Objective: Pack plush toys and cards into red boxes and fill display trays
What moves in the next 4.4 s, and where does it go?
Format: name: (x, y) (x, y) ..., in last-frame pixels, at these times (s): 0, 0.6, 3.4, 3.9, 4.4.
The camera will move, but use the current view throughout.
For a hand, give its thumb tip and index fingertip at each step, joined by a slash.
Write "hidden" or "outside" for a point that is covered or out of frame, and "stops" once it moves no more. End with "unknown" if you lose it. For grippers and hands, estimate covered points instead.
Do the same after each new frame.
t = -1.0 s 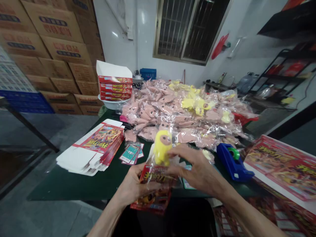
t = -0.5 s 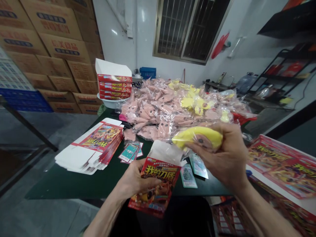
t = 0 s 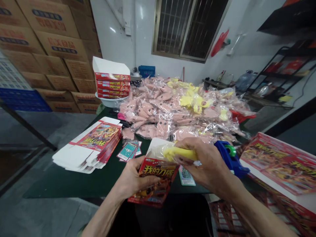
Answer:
red printed toy box: (154, 179) (155, 168) hidden (112, 170) hidden
bagged yellow plush toy: (180, 154) (173, 152) hidden hidden hidden
colorful trading card: (187, 176) (187, 176) (185, 170) (185, 169) (184, 166)
right hand: (179, 156)/(177, 150) (167, 157)/(169, 145) (193, 179)/(181, 175) (186, 179)/(182, 171) (189, 171)/(181, 170)

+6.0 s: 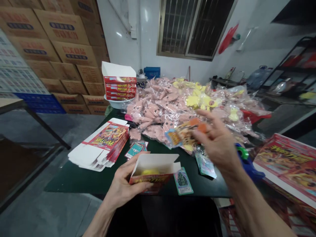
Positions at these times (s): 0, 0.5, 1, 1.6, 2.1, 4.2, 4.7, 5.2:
red printed toy box: (153, 176) (153, 174) (149, 162) (146, 166) (145, 170) hidden hidden hidden
orange printed card: (194, 128) (159, 167) (151, 153) hidden hidden hidden hidden hidden
left hand: (151, 183)/(152, 167) (157, 185)/(152, 159) (150, 165)/(129, 144) (130, 158)/(132, 154) (130, 159)/(131, 163) unknown
right hand: (189, 135)/(190, 116) (172, 170)/(158, 160) (164, 164)/(164, 149) (162, 160)/(157, 155) (163, 164)/(158, 157) (262, 160)/(262, 161) (268, 165)/(259, 168) unknown

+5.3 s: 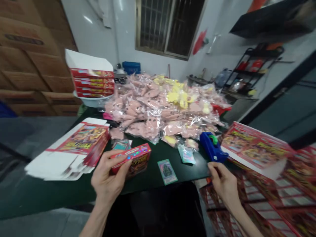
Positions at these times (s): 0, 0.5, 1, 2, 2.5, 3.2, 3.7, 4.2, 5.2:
red printed toy box: (132, 161) (131, 162) (134, 159) (281, 148) (263, 149) hidden hidden hidden hidden
red printed toy box: (80, 139) (80, 139) (80, 139) (80, 139) (80, 139) (80, 139) (82, 146) (131, 167) (118, 160)
left hand: (128, 161)/(125, 158) (128, 164)/(117, 155) (125, 167)/(134, 155) (252, 187)/(254, 174) (242, 182)/(249, 170) (73, 161)/(71, 152) (68, 168)/(51, 154) (119, 163)/(122, 162) (103, 156)/(92, 141)
right hand: (209, 163)/(206, 167) (136, 161)/(150, 144) (132, 166)/(143, 152) (302, 147)/(301, 141) (265, 149)/(283, 138) (111, 138)/(106, 136) (74, 122)/(80, 121) (117, 147)/(115, 150) (132, 145)/(131, 137)

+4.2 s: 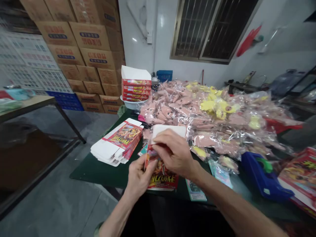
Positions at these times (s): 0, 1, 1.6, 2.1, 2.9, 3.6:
red printed toy box: (163, 168) (152, 157) (160, 164) (161, 163) (168, 170) (166, 165)
left hand: (154, 161)/(155, 161) (143, 151)/(137, 137) (146, 158)/(148, 152) (146, 156)/(153, 153) (158, 157)/(161, 158) (154, 164)/(161, 161)
right hand: (159, 147)/(158, 149) (167, 148)/(167, 139) (172, 161)/(169, 158) (178, 156)/(173, 151) (181, 160)/(175, 157) (179, 161)/(174, 158)

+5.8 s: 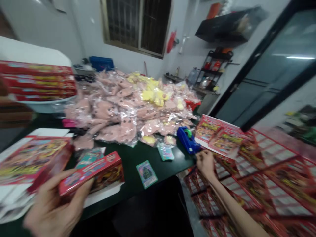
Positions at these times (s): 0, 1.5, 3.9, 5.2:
red printed toy box: hidden (103, 178) (96, 176) hidden
bagged yellow plush toy: hidden hidden (154, 114) (119, 133)

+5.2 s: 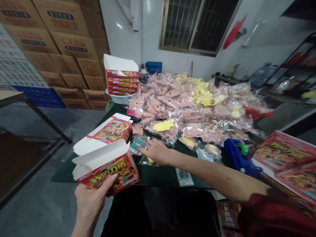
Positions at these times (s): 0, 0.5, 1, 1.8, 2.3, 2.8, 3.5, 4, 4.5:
red printed toy box: hidden (139, 168) (157, 169) (164, 167) (160, 165) (142, 166) (103, 173) (95, 179) (99, 176)
bagged yellow plush toy: (150, 159) (191, 122) (167, 146) (168, 148) hidden hidden hidden hidden hidden
green-bordered trading card: (185, 176) (185, 176) (185, 176) (185, 176) (185, 176) (185, 176) (185, 166) stops
right hand: (151, 155)/(141, 151) (190, 119)/(188, 119) (171, 149)/(171, 143) (175, 148)/(177, 142) (160, 174)/(156, 165) (190, 181)/(185, 173) (181, 174)/(189, 180) (187, 176)/(190, 185) (195, 169)/(190, 167)

